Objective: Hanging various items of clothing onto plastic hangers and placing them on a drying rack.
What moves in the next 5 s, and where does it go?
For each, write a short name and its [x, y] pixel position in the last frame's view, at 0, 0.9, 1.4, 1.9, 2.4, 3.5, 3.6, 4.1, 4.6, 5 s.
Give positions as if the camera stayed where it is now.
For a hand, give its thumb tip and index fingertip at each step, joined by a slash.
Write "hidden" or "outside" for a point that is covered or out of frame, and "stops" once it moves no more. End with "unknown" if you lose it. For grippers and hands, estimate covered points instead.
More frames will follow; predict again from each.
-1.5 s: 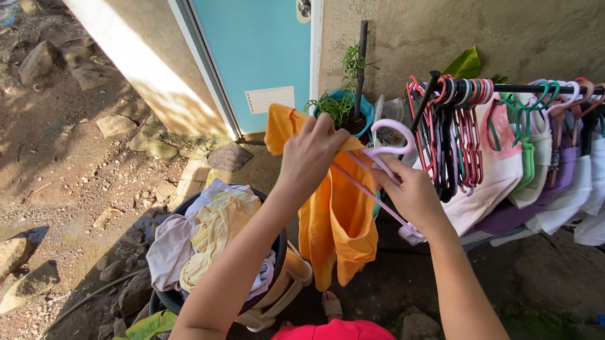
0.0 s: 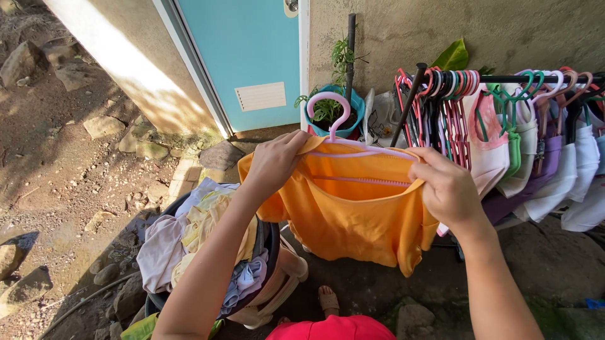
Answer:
orange shirt: [350, 212] [349, 199] [360, 185] [361, 186] [393, 219] [532, 300] [521, 287] [478, 241] [455, 203] [450, 191]
lilac plastic hanger: [336, 148] [372, 144] [432, 113] [399, 116] [400, 156] [555, 224] [545, 215] [522, 168] [501, 104] [492, 99]
left hand: [300, 152]/[305, 141] [298, 139]/[291, 137] [254, 102]/[252, 106] [263, 100]/[264, 101] [338, 150]/[329, 144] [495, 206]/[500, 201] [492, 199]/[497, 193] [493, 154]/[502, 145] [484, 121]/[487, 100] [488, 115]/[491, 97]
right hand: [428, 175]/[413, 172] [392, 152]/[399, 146] [454, 118]/[459, 118] [430, 121]/[433, 121] [427, 167]/[433, 161] [589, 241]/[590, 243] [577, 231]/[580, 235] [534, 178]/[537, 184] [503, 115]/[508, 122] [483, 118]/[493, 118]

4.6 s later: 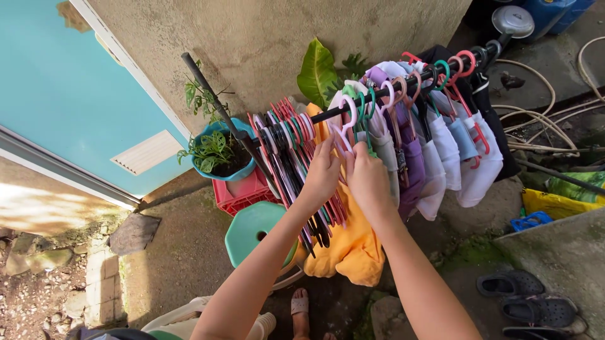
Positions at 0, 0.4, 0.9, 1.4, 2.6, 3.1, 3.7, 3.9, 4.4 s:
orange shirt: [352, 241] [346, 225] [353, 216] [345, 205] stops
red plastic hanger: hidden hidden hidden hidden [416, 216] [274, 281] outside outside outside
left hand: [336, 158]/[333, 133] [338, 151]/[336, 127] [343, 154]/[341, 132] [315, 164]/[320, 158] [342, 192]/[343, 171] [214, 255]/[214, 232] outside outside outside
right hand: [347, 153]/[356, 158] [337, 151]/[347, 147] [350, 151]/[359, 150] [324, 157]/[327, 150] [427, 246]/[431, 236] [291, 293]/[292, 280] outside outside outside

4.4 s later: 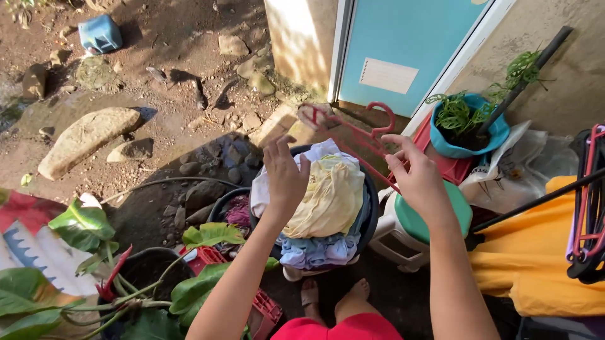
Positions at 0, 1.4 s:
red plastic hanger: [367, 140] [565, 203]
pale yellow garment: [323, 198] [500, 223]
left hand: [303, 153]/[291, 137] [516, 218]/[504, 191]
right hand: [386, 157]/[384, 138] [529, 224]/[532, 211]

